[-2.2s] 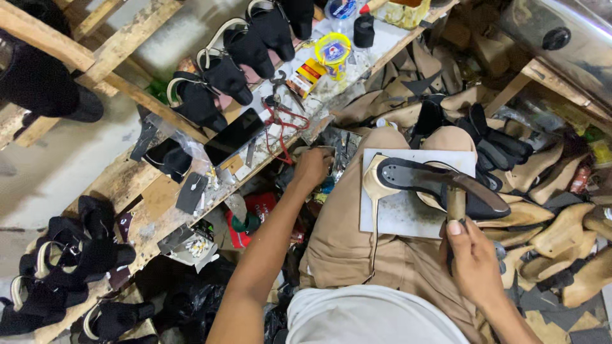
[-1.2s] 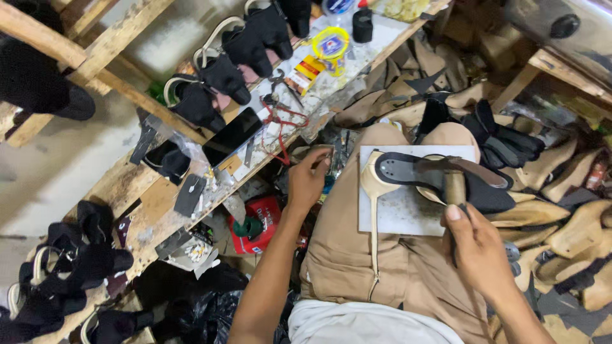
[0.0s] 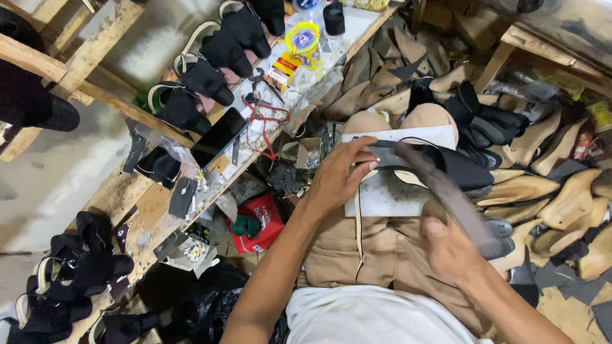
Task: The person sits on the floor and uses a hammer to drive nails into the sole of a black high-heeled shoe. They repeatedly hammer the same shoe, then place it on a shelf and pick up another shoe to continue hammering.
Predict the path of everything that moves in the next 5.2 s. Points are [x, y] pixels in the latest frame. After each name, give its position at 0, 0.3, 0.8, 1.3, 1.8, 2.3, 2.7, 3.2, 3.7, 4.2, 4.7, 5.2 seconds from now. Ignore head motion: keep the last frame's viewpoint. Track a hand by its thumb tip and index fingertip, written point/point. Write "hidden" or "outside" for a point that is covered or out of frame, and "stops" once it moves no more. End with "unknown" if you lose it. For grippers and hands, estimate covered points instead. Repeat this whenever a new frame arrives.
hammer with black-wrapped wooden handle: [444, 203] [437, 193] [500, 237] [549, 256] [438, 185] [440, 174] [426, 159] [421, 153] [429, 165] [438, 166] [424, 166] [414, 161]
left hand: [371, 166]/[370, 141] [366, 168]/[365, 139] [372, 176]/[361, 131] [374, 179]/[359, 131] [311, 155]/[312, 153] [315, 156]/[315, 154] [313, 150]/[307, 151] [354, 144]/[357, 131] [378, 152]/[377, 132] [376, 152]/[364, 132] [378, 156]/[368, 138] [372, 157]/[361, 136]
right hand: [429, 214]/[428, 227] [423, 210]/[422, 196] [444, 226]/[442, 226] [416, 211]/[420, 215] [433, 199]/[425, 209] [434, 190]/[425, 204] [425, 176]/[423, 198] [423, 171]/[419, 194] [435, 181]/[436, 200] [448, 184]/[448, 201] [448, 181]/[446, 193] [443, 178]/[447, 206]

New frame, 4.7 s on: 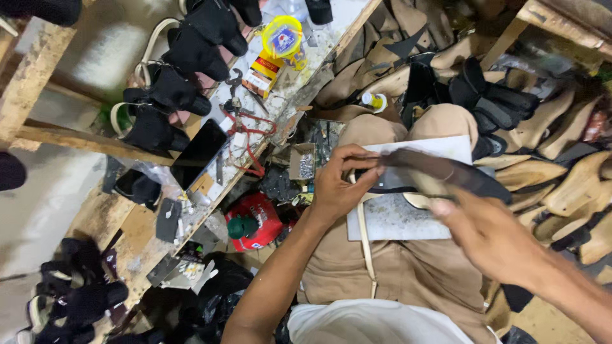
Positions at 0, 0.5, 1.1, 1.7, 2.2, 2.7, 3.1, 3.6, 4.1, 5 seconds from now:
hammer with black-wrapped wooden handle: [430, 183] [421, 180] [420, 183] [443, 177] [369, 272] [363, 264] stops
black high-heeled shoe with cream ankle strap: [430, 179] [430, 178] [426, 176] [425, 178] [433, 178] [419, 175] [424, 177] [425, 176] [427, 182] [404, 173]
left hand: [378, 172]/[366, 153] [372, 174]/[358, 150] [385, 199]/[355, 136] [384, 199]/[353, 136] [360, 200]/[349, 161] [340, 163]/[348, 157] [365, 176]/[378, 152] [336, 159]/[321, 128] [378, 207]/[360, 153] [368, 205]/[352, 149]
right hand: [459, 207]/[455, 215] [454, 207]/[456, 233] [451, 214]/[444, 225] [446, 204]/[449, 213] [382, 294]/[394, 263] [381, 205]/[383, 150] [378, 199]/[384, 155] [386, 196]/[387, 150] [410, 177]/[394, 189] [458, 166]/[453, 156]

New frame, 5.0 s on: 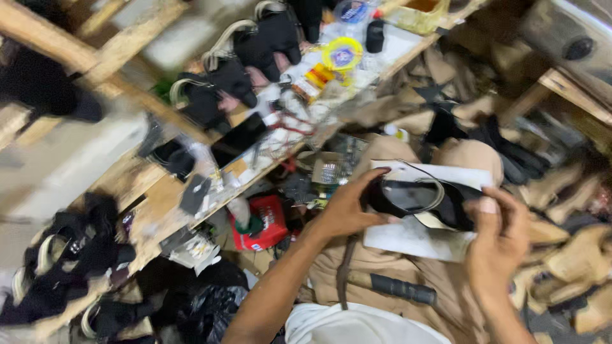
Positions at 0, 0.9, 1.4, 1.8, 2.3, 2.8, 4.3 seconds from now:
black high-heeled shoe with cream ankle strap: [428, 201] [37, 52] [110, 20] [95, 16] stops
black high-heeled shoe with cream ankle strap: hidden hidden [431, 71] [444, 182] [459, 209] [445, 214] [435, 210]
left hand: [391, 222]/[385, 170] [98, 58]/[36, 83] outside/[58, 9] [428, 245]/[423, 165] [398, 225]/[405, 172] [387, 214]/[387, 168] [369, 181]/[372, 175]
right hand: [480, 203]/[475, 194] outside [442, 118]/[476, 101] [443, 224]/[492, 195] [446, 220]/[446, 205] [407, 212]/[408, 193] [378, 210]/[389, 175]

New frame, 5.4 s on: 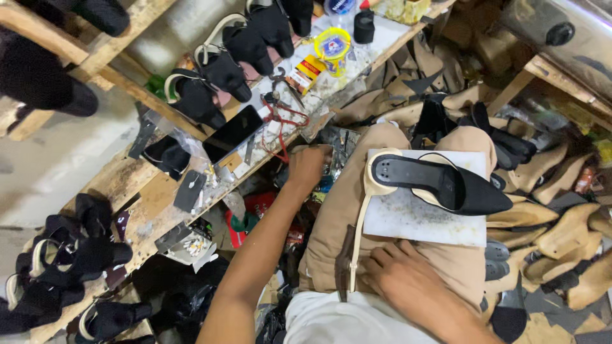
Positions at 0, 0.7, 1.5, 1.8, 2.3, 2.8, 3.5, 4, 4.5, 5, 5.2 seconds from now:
hammer with black-wrapped wooden handle: [356, 268] [444, 190] [425, 196] [428, 187] [499, 240] [415, 197] [472, 202] [442, 196] [447, 197] [443, 228] [442, 206]
left hand: [322, 156]/[323, 154] [375, 174]/[376, 160] [378, 179]/[361, 157] [395, 200]/[371, 142] [390, 197]/[369, 146] [376, 190]/[363, 146] [323, 161]/[323, 161] [330, 167]/[330, 158] [388, 184]/[394, 170] [387, 183]/[387, 162] [386, 194]/[380, 146]
right hand: [374, 286]/[373, 274] [446, 210]/[443, 197] [416, 214]/[414, 177] [436, 215]/[443, 206] [430, 211]/[435, 198] [424, 218]/[437, 212] [464, 224]/[459, 240] [438, 220]/[443, 237] [442, 218]/[442, 232] [428, 238]/[432, 212] [439, 233]/[440, 228]

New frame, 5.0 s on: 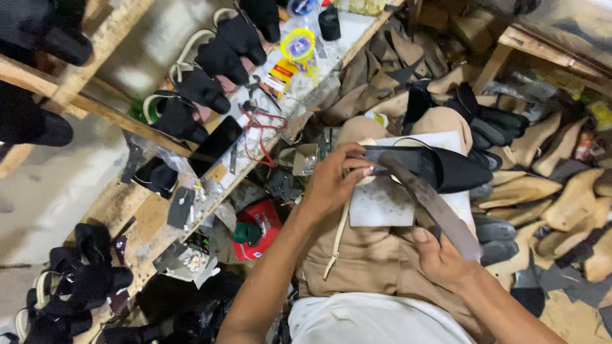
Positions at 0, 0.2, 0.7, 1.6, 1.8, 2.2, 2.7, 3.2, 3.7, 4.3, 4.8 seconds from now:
hammer with black-wrapped wooden handle: [428, 208] [425, 186] [428, 214] [441, 176] [439, 160] [451, 163] [426, 174] [425, 178] [474, 160] [414, 161] [444, 165]
left hand: [368, 172]/[364, 150] [368, 182]/[353, 134] [368, 183]/[351, 135] [319, 156]/[316, 145] [309, 160]/[310, 161] [313, 162]/[311, 164] [312, 160]/[307, 142] [370, 155]/[377, 137] [373, 151]/[362, 112] [375, 159]/[351, 118] [378, 189]/[347, 127]
right hand: [414, 220]/[415, 194] [423, 214]/[426, 209] [422, 211]/[422, 206] [435, 197]/[436, 200] [439, 183]/[436, 203] [444, 188]/[440, 210] [425, 197]/[426, 216] [427, 200]/[430, 213] [454, 180]/[452, 155] [440, 170]/[440, 182] [451, 193]/[448, 192]

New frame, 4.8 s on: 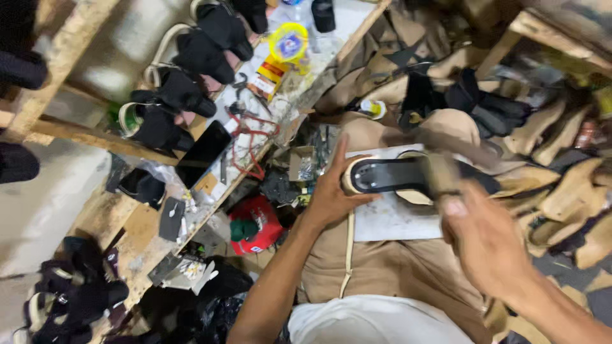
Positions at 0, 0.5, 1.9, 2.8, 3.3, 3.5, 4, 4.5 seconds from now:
hammer with black-wrapped wooden handle: [445, 177] [529, 239] [362, 245] stops
black high-heeled shoe with cream ankle strap: [421, 178] [426, 175] [423, 172] [419, 175] [419, 171] [423, 173] [422, 173] [416, 165]
left hand: [376, 201]/[343, 134] [379, 200]/[343, 133] [357, 173]/[334, 134] [363, 203]/[363, 127] [361, 192]/[356, 141] [364, 198]/[365, 146] [365, 203]/[372, 150] [365, 191]/[363, 139]
right hand: [452, 211]/[449, 206] [440, 212]/[445, 206] [378, 193]/[385, 157] [383, 186]/[387, 153] [383, 202]/[379, 183] [406, 165]/[392, 165] [402, 157]/[394, 170] [472, 174]/[468, 163]

